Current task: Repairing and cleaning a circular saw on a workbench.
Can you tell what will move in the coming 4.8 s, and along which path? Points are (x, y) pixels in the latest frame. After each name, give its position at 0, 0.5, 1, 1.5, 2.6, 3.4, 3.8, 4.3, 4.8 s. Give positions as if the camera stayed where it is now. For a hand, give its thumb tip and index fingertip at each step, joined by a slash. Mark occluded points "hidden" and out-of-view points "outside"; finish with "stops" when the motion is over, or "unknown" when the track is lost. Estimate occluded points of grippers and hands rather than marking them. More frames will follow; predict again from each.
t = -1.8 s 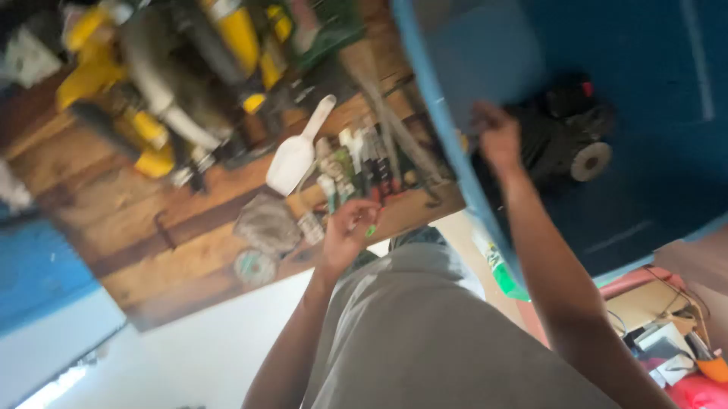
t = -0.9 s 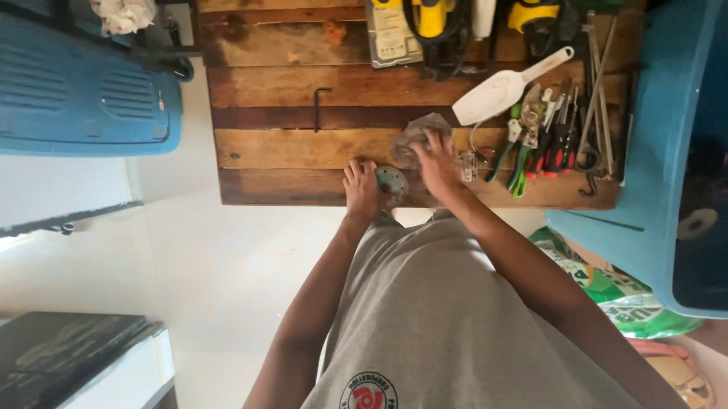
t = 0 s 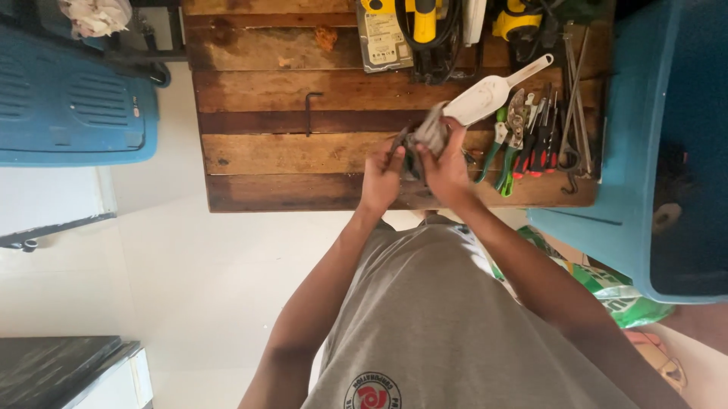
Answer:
grey cleaning rag: (429, 136) (405, 172) (390, 147) (398, 141) (401, 183) (404, 164) stops
grey and green cutting disc: (406, 157) hidden hidden hidden (386, 142) (514, 172) (693, 188) outside (614, 172)
left hand: (403, 148)/(409, 141) (393, 133)/(406, 123) (365, 122)/(412, 106) (379, 111)/(429, 97) (371, 131)/(374, 114) (470, 165)/(467, 167) (557, 171)/(552, 176) (657, 181)/(649, 186) (655, 166)/(648, 172)
right hand: (423, 144)/(442, 120) (408, 173)/(410, 157) (388, 177)/(387, 141) (397, 173)/(397, 138) (402, 179)/(408, 152) (524, 182)/(516, 177) (679, 205)/(667, 200) outside/(727, 203) (604, 184)/(602, 183)

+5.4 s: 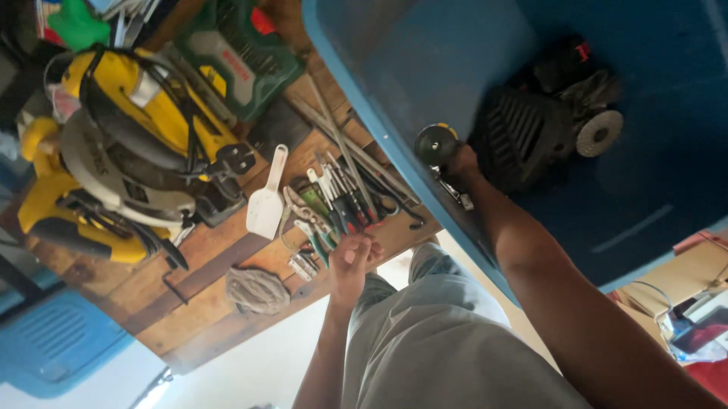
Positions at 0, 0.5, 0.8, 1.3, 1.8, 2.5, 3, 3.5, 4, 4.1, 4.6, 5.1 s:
black hex key: (174, 289) (174, 289) (174, 289) (174, 289) (174, 289) (174, 289) (181, 268) (210, 278) (248, 292) (257, 290) (354, 282) (458, 281)
left hand: (367, 242)/(372, 242) (357, 250)/(363, 250) (342, 262)/(348, 259) (300, 287)/(307, 282) (220, 327)/(229, 320) (198, 355)/(202, 348) (161, 313)/(149, 314) (190, 326)/(195, 321) (212, 363)/(214, 352) (216, 368)/(217, 356) (324, 352)/(324, 339) (435, 344)/(436, 334)
right hand: (445, 163)/(452, 155) (444, 154)/(444, 133) (449, 131)/(447, 119) (372, 211)/(369, 208) (239, 326)/(235, 320) (209, 367)/(209, 360) (204, 371)/(203, 364) (192, 355)/(193, 339) (197, 363)/(201, 353) (214, 354)/(222, 348) (329, 343)/(332, 331) (486, 334)/(488, 319)

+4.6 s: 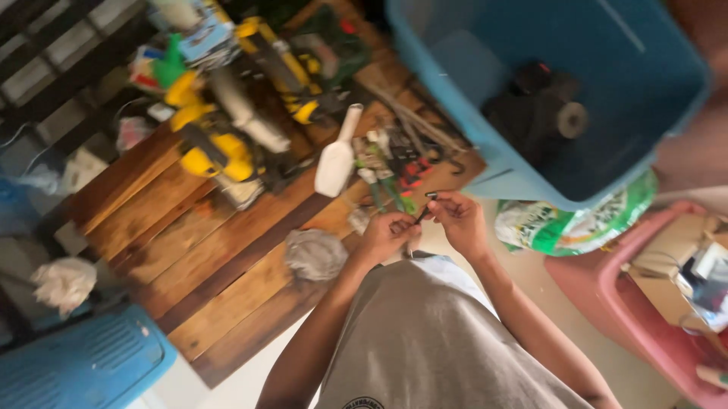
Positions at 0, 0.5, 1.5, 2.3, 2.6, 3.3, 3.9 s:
black hex key: (425, 209) (516, 196) (506, 142) hidden hidden hidden hidden
left hand: (419, 230)/(417, 225) (517, 202)/(514, 201) (527, 115)/(528, 116) (501, 118)/(501, 120) (500, 122)/(499, 123) (490, 135)/(490, 133) (404, 171)/(404, 168)
right hand: (432, 204)/(431, 200) (558, 173)/(555, 169) (522, 127)/(520, 125) (488, 166)/(484, 166) (485, 156)/(488, 159) (526, 70)/(523, 67) (438, 140)/(433, 137)

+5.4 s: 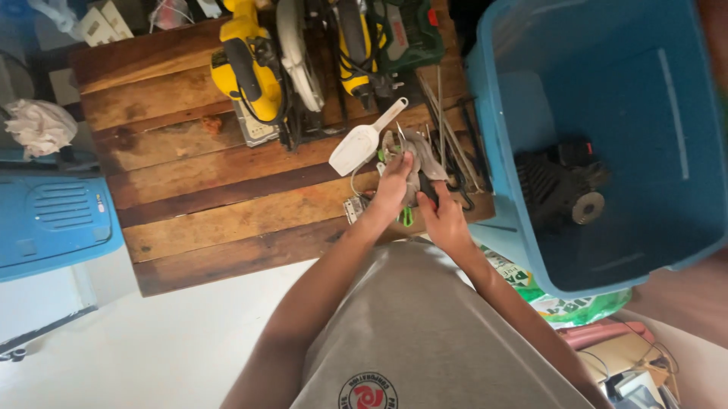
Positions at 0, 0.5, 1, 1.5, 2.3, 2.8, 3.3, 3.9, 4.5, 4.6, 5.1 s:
grey cleaning rag: (419, 159) (406, 132) (456, 163) (449, 203) (440, 212) (446, 222) (458, 221) (463, 218) (458, 231) (460, 228) (466, 203)
black and red flathead screwdriver: (423, 180) (437, 188) (464, 162) (462, 182) (466, 181) (469, 197) (486, 190) (500, 191) (500, 193) (504, 192) (557, 166)
left hand: (406, 156)/(411, 154) (392, 109)/(405, 107) (452, 177)/(434, 154) (459, 174)/(468, 169) (454, 203)/(446, 193) (462, 197)/(448, 216) (478, 215)/(476, 199) (489, 220)/(483, 201) (483, 217)/(478, 213) (485, 213)/(482, 208) (484, 186)/(478, 181)
right hand: (420, 196)/(428, 183) (449, 189)/(433, 200) (452, 187)/(461, 173) (475, 164)/(465, 165) (464, 177)/(467, 182) (494, 176)/(486, 179) (488, 185)/(491, 197) (516, 177)/(507, 184) (493, 204)/(496, 185) (495, 203)/(497, 184) (558, 163)/(561, 154)

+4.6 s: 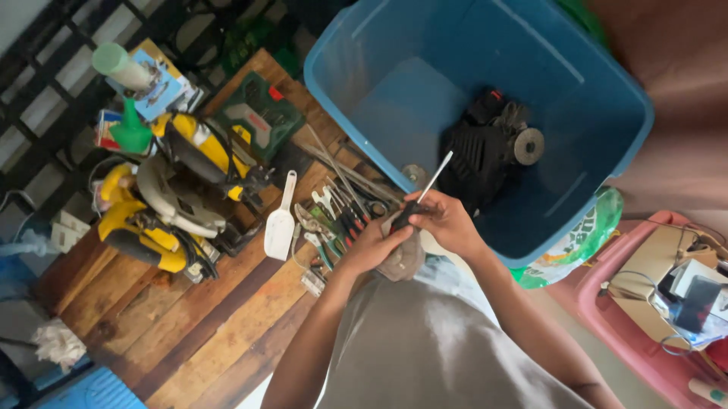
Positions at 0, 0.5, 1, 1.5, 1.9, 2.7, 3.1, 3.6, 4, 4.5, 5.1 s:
grey cleaning rag: (402, 250) (400, 220) (380, 214) (382, 220) (377, 222) (378, 225) (378, 236) (379, 233) (380, 240) (381, 230) (378, 230)
black and red flathead screwdriver: (415, 204) (466, 147) (438, 169) (420, 190) (422, 184) (423, 178) (439, 158) (447, 168) (428, 186) (418, 207) (418, 214)
left hand: (409, 231)/(411, 223) (399, 205)/(398, 200) (374, 204)/(372, 202) (375, 211)/(374, 208) (370, 212)/(370, 210) (373, 216)/(371, 214) (369, 228)/(359, 220) (374, 223)/(375, 224) (375, 229)/(373, 227) (375, 222)/(369, 216) (375, 222)/(365, 212)
right hand: (411, 219)/(406, 201) (465, 145)/(466, 135) (435, 165)/(438, 158) (419, 196)/(427, 198) (421, 189)/(428, 193) (422, 174)/(427, 173) (439, 152)/(450, 153) (453, 160)/(458, 159) (433, 198)/(439, 189) (423, 207)/(423, 204) (435, 211)/(431, 210)

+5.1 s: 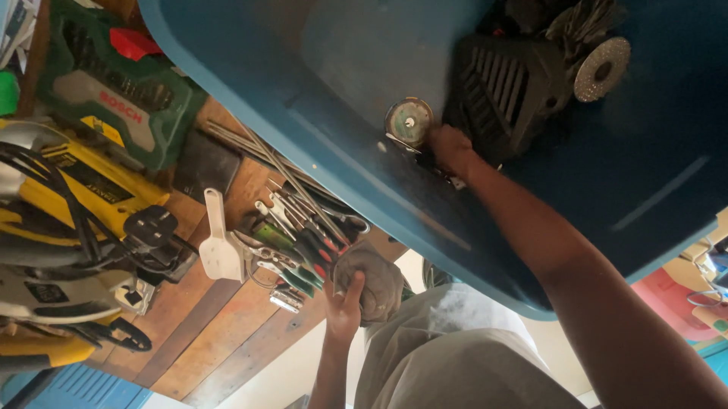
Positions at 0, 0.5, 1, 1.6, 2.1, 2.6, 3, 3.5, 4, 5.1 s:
grey cleaning rag: (367, 282) (366, 285) (367, 286) (373, 285) (366, 311) (293, 296) (281, 262) (190, 279) (195, 332) (294, 284)
black and red flathead screwdriver: (417, 153) hidden hidden (448, 135) hidden hidden hidden hidden hidden hidden
black and red screwdriver: (309, 245) (309, 245) (309, 245) (309, 245) (309, 245) (316, 236) (293, 303) (287, 365) (288, 370) (315, 352)
left hand: (361, 272)/(342, 247) (360, 275)/(344, 251) (360, 276)/(345, 252) (363, 278)/(348, 253) (358, 304)/(348, 280) (270, 309)/(272, 274) (255, 275)/(276, 250) (154, 300)/(170, 259) (172, 358)/(178, 310) (284, 301)/(283, 261)
right hand: (442, 152)/(436, 147) (450, 161)/(447, 150) (441, 123)/(441, 110) (459, 75)/(455, 76) (387, 200)/(383, 193) (321, 262)/(332, 233) (318, 315)/(313, 299) (302, 375)/(320, 370) (295, 377)/(304, 364) (314, 360)/(321, 340)

